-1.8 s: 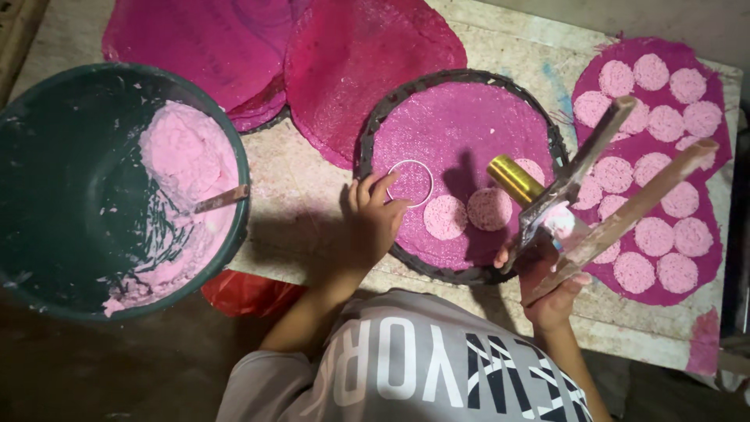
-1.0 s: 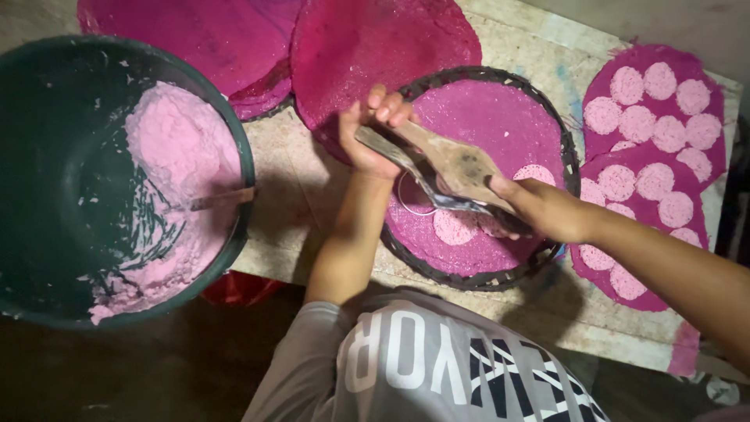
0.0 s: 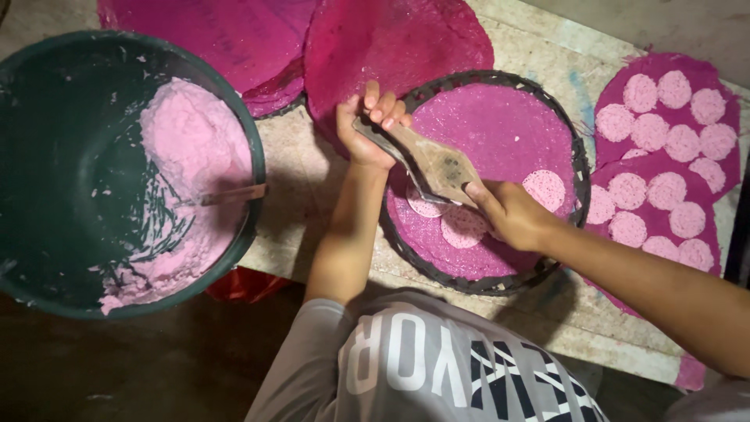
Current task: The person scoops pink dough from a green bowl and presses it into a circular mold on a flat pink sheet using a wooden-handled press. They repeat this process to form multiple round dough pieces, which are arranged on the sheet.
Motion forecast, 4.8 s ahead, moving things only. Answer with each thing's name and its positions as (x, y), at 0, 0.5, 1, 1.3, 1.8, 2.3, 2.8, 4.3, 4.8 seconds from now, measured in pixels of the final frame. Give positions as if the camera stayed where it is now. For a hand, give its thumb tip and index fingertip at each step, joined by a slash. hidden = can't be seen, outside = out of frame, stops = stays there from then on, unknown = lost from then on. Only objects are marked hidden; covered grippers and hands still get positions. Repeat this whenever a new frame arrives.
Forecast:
wooden-handled dough press: (436, 168) (446, 161) (463, 160) (498, 148) (542, 187) (580, 195) (607, 194) outside (5, 256)
white ring mold: (428, 196) (428, 196) (428, 196) (428, 196) (434, 187) (436, 188) (468, 137) (409, 150) (409, 150)
wooden spatula: (229, 196) (229, 196) (229, 196) (229, 196) (229, 196) (229, 196) (229, 196) (159, 183) (107, 132)
left hand: (352, 98)/(366, 109) (369, 91)/(382, 99) (393, 121)/(421, 135) (424, 199)/(426, 180) (420, 217)/(434, 193) (445, 220)/(436, 158) (479, 181)/(486, 96) (38, 286)/(48, 271) (66, 259)/(55, 249)
right hand: (470, 186)/(473, 210) (487, 175)/(493, 202) (504, 186)/(492, 193) (532, 186)/(518, 207) (564, 234)/(519, 221) (598, 246)/(545, 227) (606, 256)/(556, 235) (190, 228)/(158, 197) (136, 149)/(140, 145)

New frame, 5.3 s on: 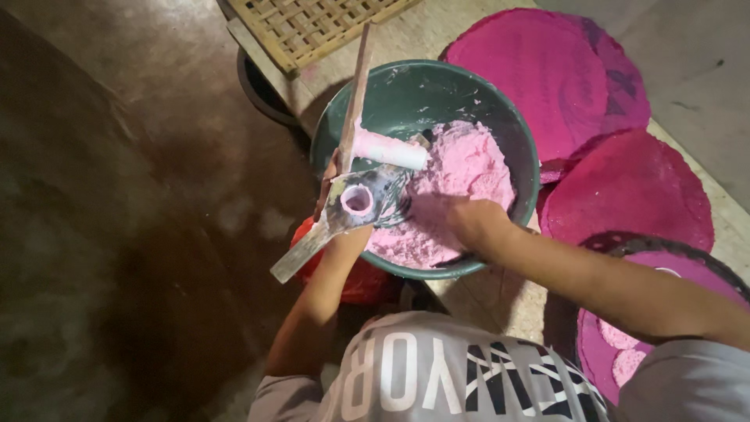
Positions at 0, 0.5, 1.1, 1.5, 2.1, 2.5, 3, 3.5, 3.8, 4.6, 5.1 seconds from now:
wooden-handled dough press: (349, 176) (359, 150) (423, 196) (426, 165) (396, 142) (408, 140) (441, 181) (420, 184) (401, 180) (394, 135) (382, 135)
wooden spatula: (439, 205) (481, 209) (546, 221) (429, 148) (437, 200) (455, 195) (519, 198) (528, 205) (519, 224) (427, 202) (455, 186)
left hand: (379, 188)/(368, 173) (376, 168)/(360, 147) (440, 204)/(442, 170) (435, 188)/(429, 167) (403, 167)/(374, 118) (421, 164)/(401, 126) (449, 200)/(449, 151) (421, 203)/(428, 161) (406, 202)/(391, 169) (402, 150)/(367, 104) (370, 130)/(356, 93)
right hand: (461, 224)/(457, 210) (532, 225)/(515, 214) (497, 237)/(479, 215) (504, 222)/(477, 169) (484, 253)/(471, 210) (491, 235)/(483, 200) (522, 221)/(491, 196) (525, 230)/(517, 209) (524, 246)/(507, 222) (470, 243)/(457, 209) (502, 231)/(488, 201)

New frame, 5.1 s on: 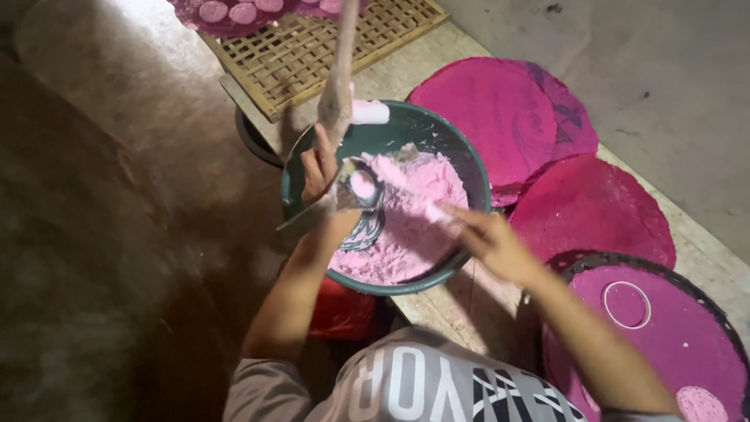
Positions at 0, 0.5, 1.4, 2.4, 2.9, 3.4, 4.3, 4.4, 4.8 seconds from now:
wooden-handled dough press: (342, 158) (321, 157) (489, 298) outside outside outside (697, 344) (686, 340) (663, 334)
white ring mold: (627, 305) (627, 305) (627, 305) (627, 305) (627, 305) (616, 341) (608, 344) stops
wooden spatula: (422, 202) (454, 214) (443, 247) stops
black woven round tray: (645, 340) (645, 340) (645, 340) (643, 367) (683, 356) (666, 359) stops
pink sheet lining the tray: (645, 342) (645, 342) (645, 342) (642, 366) (677, 353) (667, 360) stops
left hand: (333, 155)/(314, 124) (334, 169)/(318, 149) (463, 301)/(487, 285) (592, 288)/(593, 274) (608, 348)/(622, 309) (615, 366)/(629, 353) (637, 260)/(654, 253) (625, 252)/(639, 250) (599, 246)/(617, 252)
right hand: (451, 233)/(436, 206) (483, 233)/(457, 215) (557, 373)/(576, 344) outside outside outside outside/(708, 410) (743, 378)/(702, 407) (712, 372)/(687, 417)

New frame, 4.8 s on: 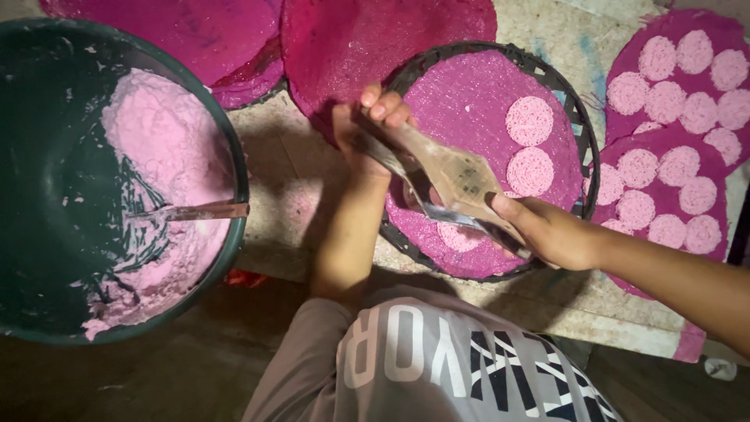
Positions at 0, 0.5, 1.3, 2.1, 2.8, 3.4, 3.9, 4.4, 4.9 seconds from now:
wooden-handled dough press: (449, 182) (450, 160) (450, 160) (538, 162) (623, 223) (636, 211) (523, 167) (521, 161) (503, 155)
white ring mold: (422, 192) (422, 192) (422, 192) (422, 192) (449, 189) (491, 172) (492, 179) stops
left hand: (346, 108)/(365, 106) (364, 70)/(378, 80) (356, 78)/(379, 88) (390, 196)/(392, 153) (447, 226)/(448, 150) (504, 171)/(505, 109) (424, 73)/(451, 96) (439, 83)/(449, 100) (424, 68)/(435, 88)
right hand: (500, 198)/(498, 239) (494, 189)/(481, 188) (500, 185)/(502, 211) (566, 215)/(534, 212) (640, 286)/(579, 238) (654, 278)/(580, 263) (572, 179)/(569, 227) (568, 175)/(567, 196) (545, 173)/(544, 199)

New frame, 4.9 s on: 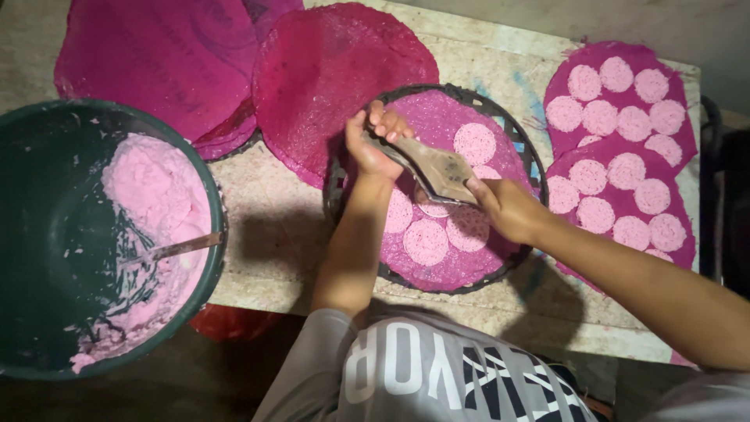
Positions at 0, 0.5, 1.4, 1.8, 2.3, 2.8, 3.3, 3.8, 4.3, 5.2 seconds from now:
wooden-handled dough press: (436, 172) (444, 161) (531, 149) (584, 191) (609, 222) (617, 229) outside outside outside outside
white ring mold: (435, 197) (435, 197) (435, 197) (444, 191) (441, 199) (417, 152) (372, 154) stops
wooden spatula: (182, 247) (182, 247) (182, 247) (182, 247) (182, 247) (182, 247) (182, 247) (182, 247) (182, 247) (121, 229)
left hand: (360, 112)/(371, 126) (367, 105)/(379, 117) (407, 205)/(419, 179) (418, 214)/(433, 188) (444, 228)/(442, 168) (434, 189)/(415, 110) outside outside outside outside
right hand: (471, 181)/(481, 206) (480, 168)/(493, 193) (560, 186)/(527, 206) (601, 233)/(547, 232) (619, 270)/(558, 258) (626, 280)/(565, 264) outside/(413, 413) outside outside (109, 255)/(110, 238)

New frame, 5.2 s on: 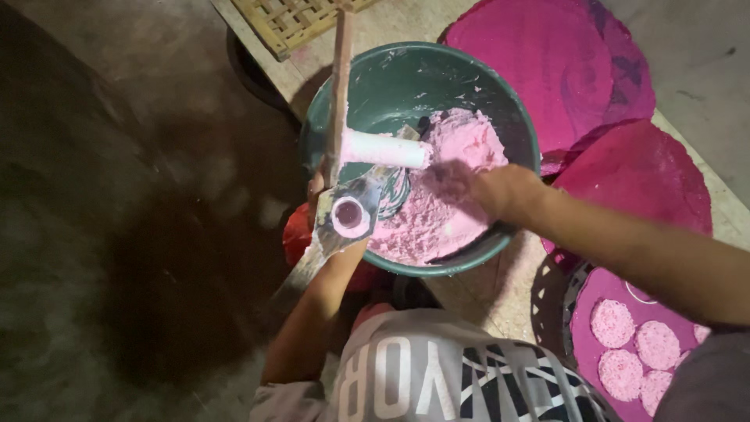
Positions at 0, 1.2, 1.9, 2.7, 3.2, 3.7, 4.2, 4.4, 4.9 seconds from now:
wooden-handled dough press: (342, 182) (435, 188) (412, 169) (427, 160) (414, 140) (420, 125) (445, 125) (610, 274) (646, 419)
wooden spatula: (451, 179) (559, 216) (600, 242) (557, 206) (489, 164) (472, 176) (539, 239) (545, 247) (562, 272)
left hand: (376, 201)/(367, 182) (454, 212)/(453, 184) (418, 187)/(405, 142) (442, 176)/(431, 123) (427, 158)/(416, 137) (435, 150)/(419, 104) (437, 181)/(442, 170) (534, 307)/(554, 290) outside/(642, 401)
right hand: (485, 201)/(484, 189) (503, 230)/(482, 199) (571, 256)/(549, 221) (523, 222)/(515, 206) (527, 212)/(517, 167) (489, 211)/(485, 179) (532, 220)/(540, 174) outside outside

